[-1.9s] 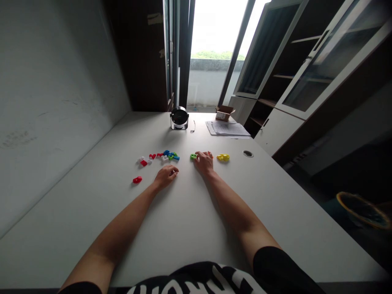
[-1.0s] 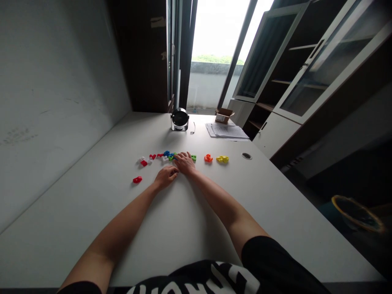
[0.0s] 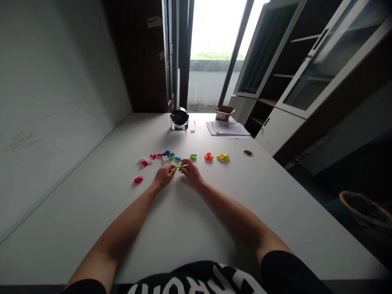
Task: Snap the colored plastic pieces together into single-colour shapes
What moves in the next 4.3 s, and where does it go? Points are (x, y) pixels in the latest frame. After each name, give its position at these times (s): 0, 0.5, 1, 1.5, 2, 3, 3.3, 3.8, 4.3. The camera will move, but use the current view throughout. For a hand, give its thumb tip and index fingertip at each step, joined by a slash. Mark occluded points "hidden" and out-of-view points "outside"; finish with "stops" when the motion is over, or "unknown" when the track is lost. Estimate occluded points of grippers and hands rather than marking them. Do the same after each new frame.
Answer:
green plastic piece: (180, 167) (178, 166) (178, 167) (178, 168) (178, 167) (179, 167) (180, 168) (198, 163) (198, 163)
right hand: (181, 169)/(181, 163) (181, 168)/(180, 165) (181, 169)/(180, 166) (182, 167)/(181, 165) (181, 169)/(180, 168) (182, 170)/(180, 167) (184, 170)/(181, 168) (204, 162)/(199, 158) (198, 163)/(199, 161)

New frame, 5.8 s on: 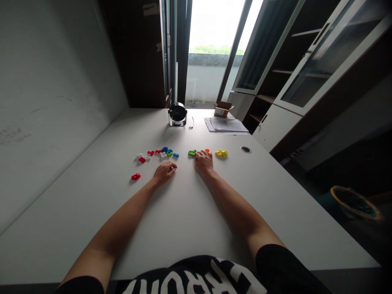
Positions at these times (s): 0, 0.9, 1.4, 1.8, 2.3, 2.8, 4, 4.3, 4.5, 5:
green plastic piece: (169, 154) (169, 154) (169, 154) (169, 154) (170, 155) (168, 160) (153, 150) (162, 151) (170, 155) (173, 159)
blue plastic piece: (176, 155) (176, 155) (176, 155) (176, 155) (176, 155) (176, 155) (159, 159) stops
left hand: (175, 170)/(177, 169) (174, 170)/(176, 169) (174, 169)/(176, 169) (174, 169)/(176, 169) (171, 166)/(173, 157) (168, 162)/(172, 159) (150, 152)/(150, 149) unknown
right hand: (197, 157)/(195, 154) (196, 158)/(194, 156) (197, 158)/(194, 157) (197, 157)/(195, 157) (184, 164)/(182, 165) (179, 165)/(177, 165) (159, 150)/(157, 146) (172, 152)/(170, 150) (178, 154)/(176, 155) (175, 160)/(175, 160)

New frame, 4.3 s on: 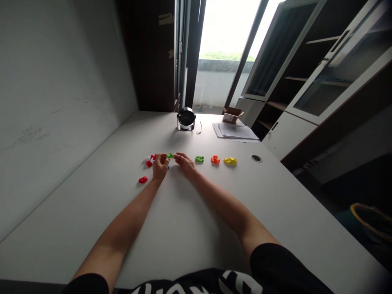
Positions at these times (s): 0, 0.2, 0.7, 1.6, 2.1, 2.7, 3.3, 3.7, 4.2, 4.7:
green plastic piece: (170, 156) (179, 161) (182, 164) stops
right hand: (180, 157)/(178, 154) (187, 160)/(184, 160) (183, 166)/(183, 165) (183, 167)/(183, 164) stops

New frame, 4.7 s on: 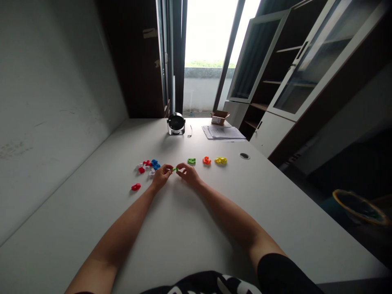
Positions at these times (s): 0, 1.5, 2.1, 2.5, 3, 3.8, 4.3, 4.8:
green plastic piece: (175, 170) (193, 160) stops
right hand: (178, 172)/(176, 169) (195, 162)/(194, 160) (195, 162)/(194, 160) (191, 164)/(193, 161) (194, 163)/(194, 160) stops

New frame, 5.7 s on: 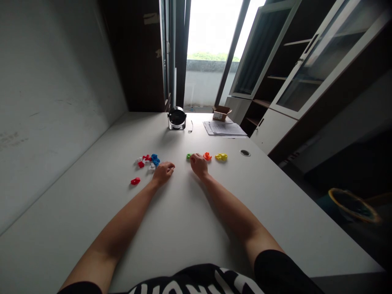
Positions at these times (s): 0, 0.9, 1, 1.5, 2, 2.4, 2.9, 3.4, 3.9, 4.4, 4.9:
blue plastic piece: (156, 163) (156, 163) (156, 163) (156, 163) (156, 163) (156, 163) (156, 163) (167, 164) (171, 163) (173, 169) (177, 174)
white plastic piece: (151, 167) hidden hidden hidden (182, 171) (183, 177) (185, 174) (187, 169) (192, 167) stops
left hand: (172, 168)/(175, 169) (162, 166)/(164, 161) (163, 166)/(164, 160) (162, 164)/(164, 157) (181, 175)/(184, 167) (180, 173)/(181, 172) (175, 172)/(179, 172) (163, 166)/(165, 162) (167, 168)/(168, 160) (169, 168)/(170, 165) (173, 171)/(175, 166)
right hand: (192, 158)/(190, 160) (185, 167)/(181, 167) (185, 167)/(181, 167) (184, 167)/(180, 167) (188, 172)/(185, 169) (190, 177)/(187, 174) (187, 180)/(184, 175) (188, 179)/(185, 170) (191, 175)/(190, 168) (192, 173)/(190, 170) (189, 178)/(186, 180)

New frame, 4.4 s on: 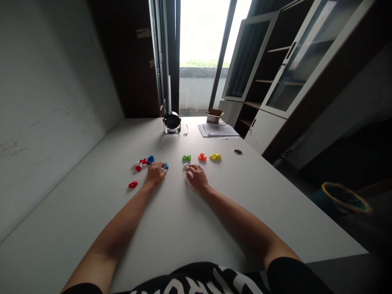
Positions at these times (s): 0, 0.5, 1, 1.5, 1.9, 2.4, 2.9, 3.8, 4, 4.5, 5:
blue plastic piece: (166, 167) (169, 170) (174, 170) (181, 173) stops
left hand: (165, 170)/(166, 167) (169, 172)/(171, 168) (171, 172)/(173, 170) (177, 175)/(180, 173) stops
right hand: (188, 174)/(186, 171) (184, 178)/(182, 180) (185, 176)/(183, 177) stops

